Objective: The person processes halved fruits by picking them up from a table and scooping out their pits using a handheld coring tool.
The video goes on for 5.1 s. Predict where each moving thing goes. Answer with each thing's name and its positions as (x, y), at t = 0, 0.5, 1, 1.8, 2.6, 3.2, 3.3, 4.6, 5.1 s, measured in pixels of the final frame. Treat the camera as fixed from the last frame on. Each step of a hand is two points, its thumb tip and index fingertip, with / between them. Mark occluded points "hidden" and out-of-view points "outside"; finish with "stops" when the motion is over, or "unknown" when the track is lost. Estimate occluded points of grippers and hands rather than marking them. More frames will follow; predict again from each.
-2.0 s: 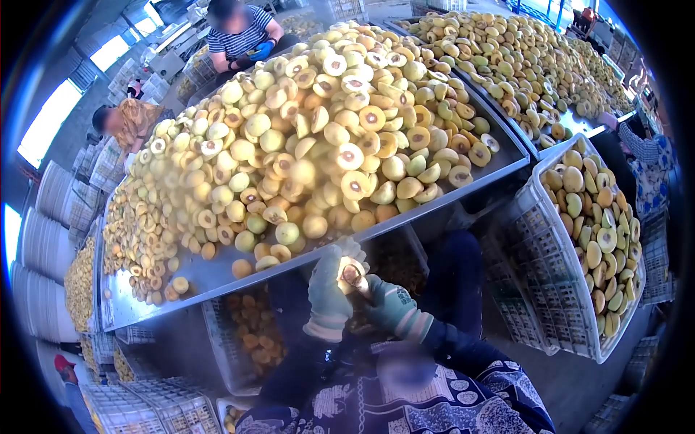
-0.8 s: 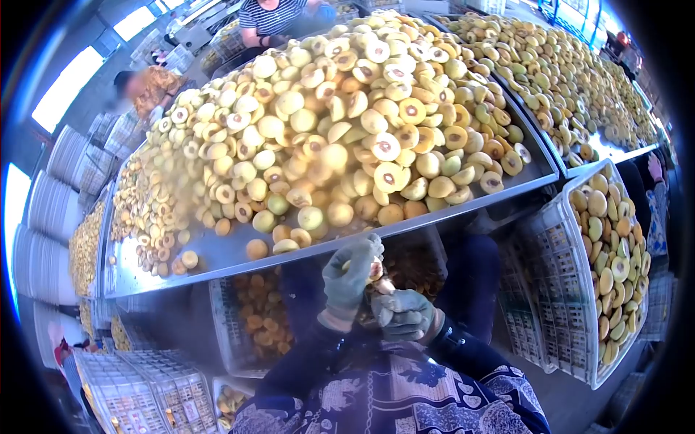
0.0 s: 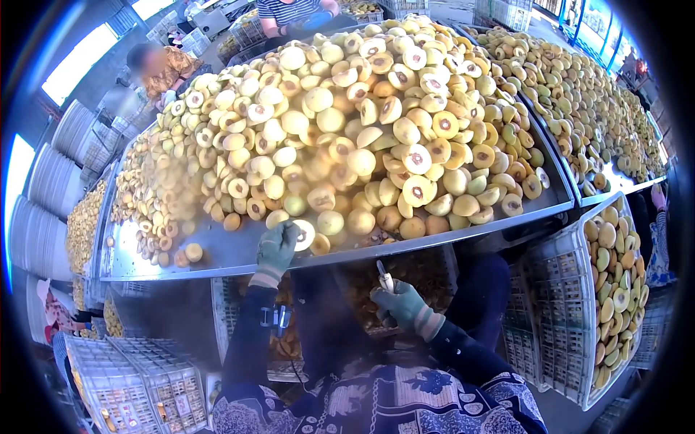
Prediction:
metal coring tool: (386, 280) (397, 286) (401, 297) (411, 306) (399, 277) (381, 282) (390, 290) (415, 301) (393, 285)
pale yellow peach half: (301, 234) (372, 267) (390, 278) (405, 279) hidden hidden hidden hidden hidden
golden peach half: (319, 244) (319, 244) (319, 244) (319, 244) (321, 244) (364, 269) (380, 275) (338, 283) hidden
left hand: (298, 229)/(299, 229) (365, 253)/(374, 246) (374, 263)/(390, 252) (394, 264)/(398, 250) (322, 245)/(313, 235) (359, 258)/(364, 244) (369, 260)/(380, 249) (327, 257)/(343, 256) (313, 237)/(295, 229)
right hand: (372, 291)/(374, 295) (387, 295)/(391, 287) (391, 311)/(390, 303) (411, 319)/(403, 335) (384, 290)/(386, 293) (369, 296)/(371, 287) (381, 302)/(383, 288) (421, 317)/(409, 335) (383, 303)/(379, 308)

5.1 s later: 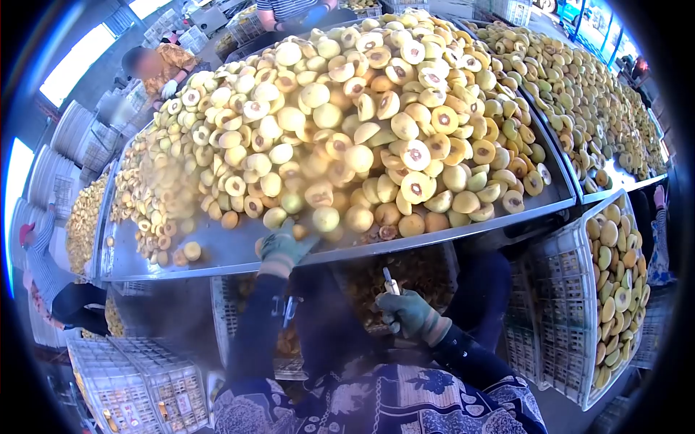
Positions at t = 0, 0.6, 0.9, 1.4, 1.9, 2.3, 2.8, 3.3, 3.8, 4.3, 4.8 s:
metal coring tool: (391, 284) (386, 282) (402, 290) (403, 308) (406, 309) (422, 307) (398, 292) (377, 291) (403, 292) (408, 306) (409, 306)
orange peach half: (298, 232) (366, 266) (389, 277) (392, 292) (393, 290) (399, 284) (260, 301) hidden hidden hidden hidden
orange peach half: (261, 247) (261, 247) (261, 247) (261, 247) (261, 247) (261, 247) (261, 247) (275, 238) (382, 278) (385, 292) (388, 296)
left hand: (310, 235)/(293, 227) (348, 245)/(375, 236) (374, 259)/(395, 246) (389, 268)/(402, 266) (388, 262)/(404, 266) (386, 257)/(393, 249) (264, 263)/(254, 261) (262, 232)/(277, 221) (371, 258)/(390, 243) (380, 267)/(397, 261) (397, 273)/(408, 272)
right hand: (381, 302)/(378, 307) (372, 297)/(371, 292) (389, 304)/(391, 288) (392, 324)/(386, 320) (397, 329)/(392, 331) (422, 321)/(416, 339) (392, 308)/(382, 313) (371, 303)/(367, 296) (394, 307)/(396, 292) (403, 322)/(402, 307) (406, 323)/(403, 300)

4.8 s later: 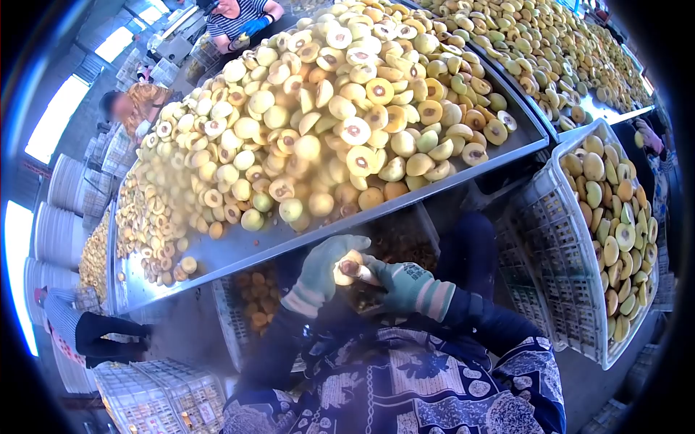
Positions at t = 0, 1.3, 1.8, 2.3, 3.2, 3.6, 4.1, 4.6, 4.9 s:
metal coring tool: (366, 275) (363, 278) (363, 261) (355, 253) (364, 269) (366, 277) (367, 278) (360, 276) (363, 262)
orange peach half: (347, 268) (361, 256) hidden hidden hidden hidden hidden hidden hidden
pale greenish peach half: (291, 209) (291, 209) (291, 209) (286, 206) (347, 256) (350, 264) (354, 265) (355, 256) (296, 258)
left hand: (344, 243)/(359, 241) (344, 242)/(358, 227) (253, 261)/(241, 251) (293, 201)/(287, 194) (327, 236)/(345, 225) (332, 235)/(359, 241) (343, 233)/(361, 240) (333, 231)/(357, 232) (278, 241)/(293, 236)
right hand: (363, 291)/(361, 270) (369, 293)/(358, 309) (358, 276)/(354, 284) (344, 268)/(346, 274) (358, 285)/(365, 273) (363, 292)/(361, 273) (363, 293)/(364, 282) (366, 293)/(355, 307) (365, 280)/(355, 292)

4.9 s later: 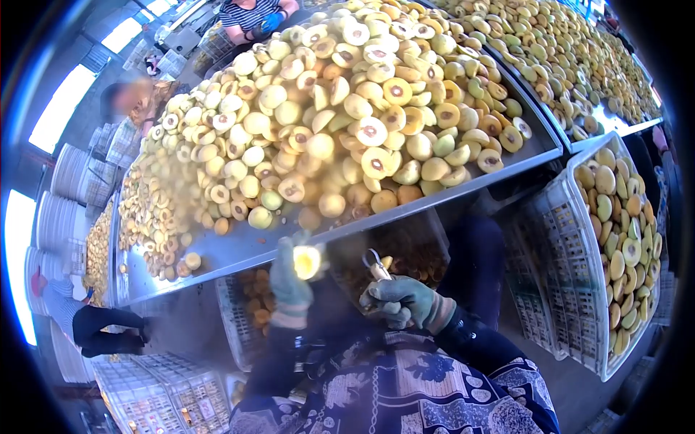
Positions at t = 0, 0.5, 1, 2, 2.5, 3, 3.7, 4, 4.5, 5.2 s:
metal coring tool: (378, 269) (373, 264) (346, 266) (352, 276) (350, 268) (370, 263) (383, 287) (381, 289) (377, 293) (381, 262)
yellow-green peach half: (260, 218) (260, 213) (290, 232) (206, 264) stops
orange peach half: (221, 226) (221, 226) (221, 226) (215, 227) (250, 228) (352, 252) (369, 273) (369, 272) (370, 273) hidden
left hand: (289, 244)/(304, 238) (267, 214)/(253, 208) (264, 228)/(284, 212) (216, 236)/(206, 231) (248, 219)/(253, 219) (336, 238)/(355, 223) (362, 256)/(376, 251) (357, 255)/(374, 250) (349, 250)/(372, 249) (256, 257)/(250, 253)
right hand: (379, 287)/(368, 300) (365, 281)/(362, 287) (338, 285)/(339, 285) (347, 296)/(347, 292) (347, 285)/(349, 288) (363, 281)/(364, 269) (375, 305)/(379, 297) (373, 306)/(370, 301) (371, 316)/(367, 317) (373, 277)/(370, 286)

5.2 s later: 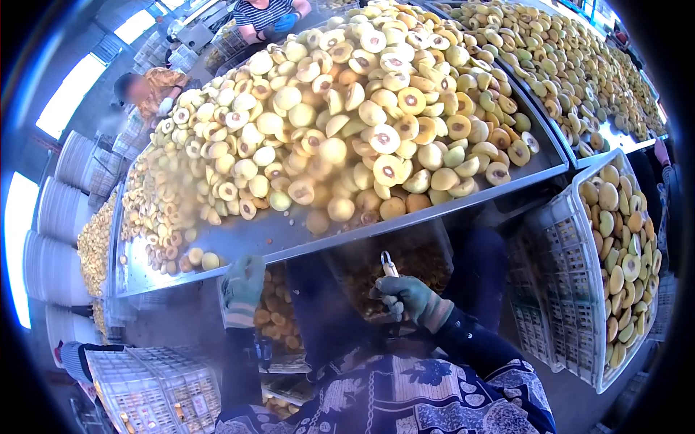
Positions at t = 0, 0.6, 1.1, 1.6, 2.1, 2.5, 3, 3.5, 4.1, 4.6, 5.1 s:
metal coring tool: (389, 268) (377, 267) (391, 272) (399, 277) (398, 275) (395, 272) (394, 277) (389, 282) (392, 291) (387, 294) (385, 261)
pale yellow peach half: (301, 193) (306, 220) (374, 254) (378, 250) (384, 249) (380, 254) (376, 261) (374, 264) (379, 270) (376, 266) hidden
left hand: (263, 257)/(257, 253) (304, 215)/(313, 206) (356, 236)/(378, 225) (368, 246)/(381, 236) (383, 248)/(388, 241) (371, 241)/(385, 231) (366, 235)/(390, 233) (366, 247)/(384, 232) (370, 245)/(388, 239) (367, 245)/(371, 236) (268, 249)/(259, 244)
right hand: (380, 282)/(376, 291) (366, 284)/(367, 288) (378, 282)/(381, 273) (385, 293)/(382, 295) (387, 295)/(382, 294) (384, 286)/(387, 290) (385, 293)/(390, 281) (382, 297)/(375, 292) (386, 311)/(381, 314) (390, 314)/(386, 330) (372, 277)/(371, 286)

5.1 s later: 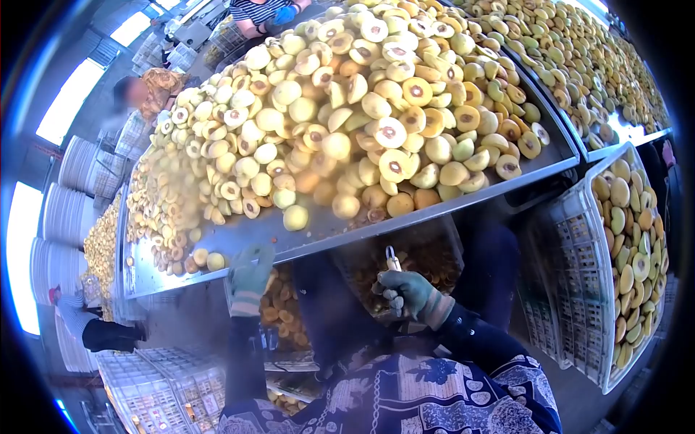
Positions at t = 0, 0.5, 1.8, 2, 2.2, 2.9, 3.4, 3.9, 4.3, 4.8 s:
metal coring tool: (393, 261) (373, 269) (396, 304) (397, 307) (397, 308) (393, 285) (387, 257) (389, 258) (380, 275) (396, 277)
yellow-green peach half: (295, 218) (296, 216) (387, 288) (387, 286) (388, 280) (326, 260) hidden hidden hidden hidden
golden peach half: (345, 205) (345, 205) (345, 205) (345, 205) (345, 205) (345, 205) (345, 205) (329, 215) (357, 257) (374, 267)
left hand: (273, 250)/(263, 245) (288, 205)/(299, 204) (380, 264)/(404, 263) (376, 260)/(402, 263) (374, 258)/(395, 254) (298, 246)/(323, 232) (323, 225)/(308, 211) (325, 215)/(337, 210) (328, 243)/(358, 226) (363, 273)/(371, 236)
right hand: (380, 278)/(379, 287) (361, 287)/(365, 289) (389, 323)/(385, 315) (393, 330)/(385, 332) (398, 328)/(389, 340) (389, 311)/(383, 323) (381, 270)/(383, 274) (378, 277)/(373, 264) (371, 299)/(366, 283) (383, 290)/(376, 284)

